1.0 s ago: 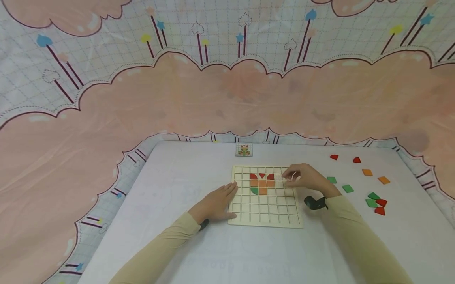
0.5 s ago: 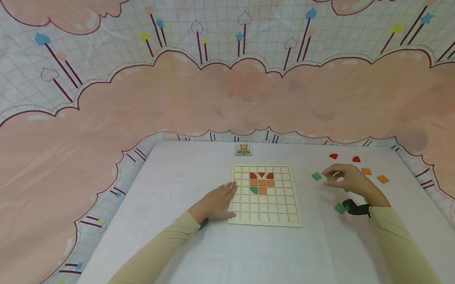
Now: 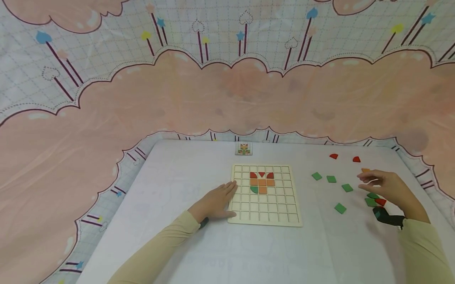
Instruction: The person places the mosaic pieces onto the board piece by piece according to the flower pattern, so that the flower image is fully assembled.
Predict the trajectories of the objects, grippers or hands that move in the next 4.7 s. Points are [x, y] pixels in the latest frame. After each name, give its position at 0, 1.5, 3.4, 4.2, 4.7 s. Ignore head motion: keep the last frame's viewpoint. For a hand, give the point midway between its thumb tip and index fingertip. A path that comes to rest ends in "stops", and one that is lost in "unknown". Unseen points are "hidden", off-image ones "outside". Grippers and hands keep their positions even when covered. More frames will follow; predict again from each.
green quarter-circle tile: [373, 196] [368, 191] [361, 188] [357, 187] [356, 188]
right hand: [353, 183] [364, 193] [357, 191] [352, 191] [352, 192]

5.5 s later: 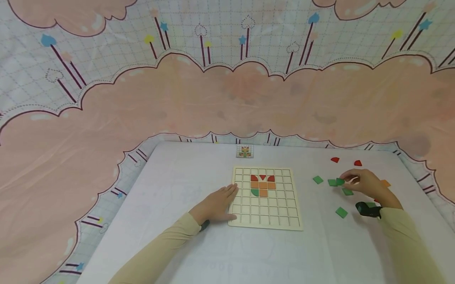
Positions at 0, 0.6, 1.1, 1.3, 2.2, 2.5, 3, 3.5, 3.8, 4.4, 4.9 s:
green quarter-circle tile: [340, 181] [297, 186] [278, 190] [275, 191] stops
right hand: [335, 184] [294, 186] [274, 190] [271, 191] [269, 193] [270, 192] [297, 185] [318, 180] stops

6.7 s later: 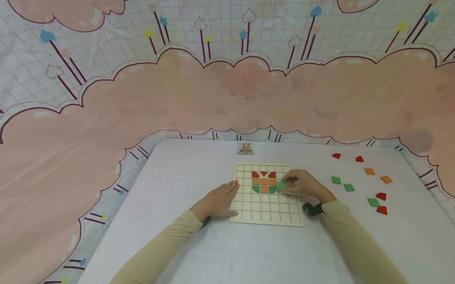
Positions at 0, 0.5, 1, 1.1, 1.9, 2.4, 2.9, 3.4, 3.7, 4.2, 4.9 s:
green square tile: [282, 185] [269, 193] [266, 196] stops
right hand: [278, 187] [265, 195] [261, 198] [261, 198] [262, 198] [281, 186] [315, 166] [332, 154] [332, 155] [329, 157] [326, 161]

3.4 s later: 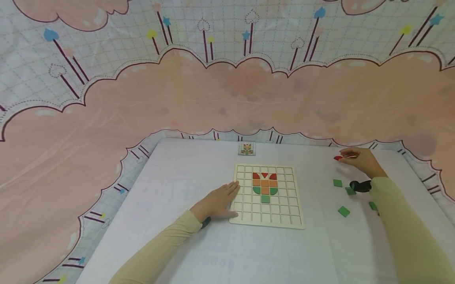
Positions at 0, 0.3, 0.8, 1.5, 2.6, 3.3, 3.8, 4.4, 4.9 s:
red quarter-circle tile: [338, 158] [338, 158] [338, 158] [333, 161] [332, 164] [331, 167] [328, 168] [328, 170] [309, 173]
right hand: [334, 156] [334, 157] [331, 159] [327, 164] [326, 166] [322, 170] [322, 170] [323, 172] [305, 174]

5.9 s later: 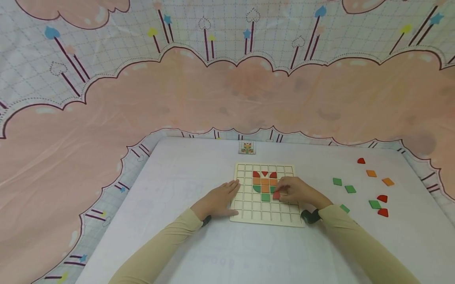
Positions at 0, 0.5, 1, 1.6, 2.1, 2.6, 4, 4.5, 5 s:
red quarter-circle tile: [361, 161] [361, 161] [361, 161] [361, 161] hidden hidden [361, 161] [354, 166] [348, 169]
right hand: [271, 197] [271, 199] [271, 200] [289, 185] [322, 166] [345, 157] [355, 160] [348, 167] [342, 169]

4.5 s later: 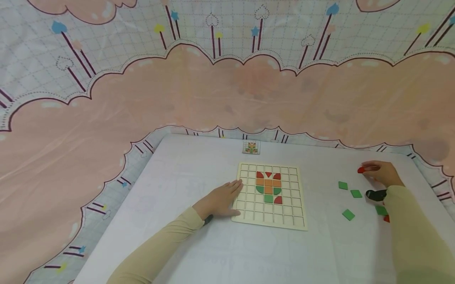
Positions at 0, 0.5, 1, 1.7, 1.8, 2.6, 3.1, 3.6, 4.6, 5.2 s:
red quarter-circle tile: [361, 170] [355, 172] [352, 174] [351, 174] [351, 174] [348, 175] [346, 176] [347, 177] [331, 170] [295, 174]
right hand: [355, 170] [349, 173] [347, 175] [346, 176] [346, 176] [343, 179] [340, 178] [341, 179] [325, 171] [289, 175]

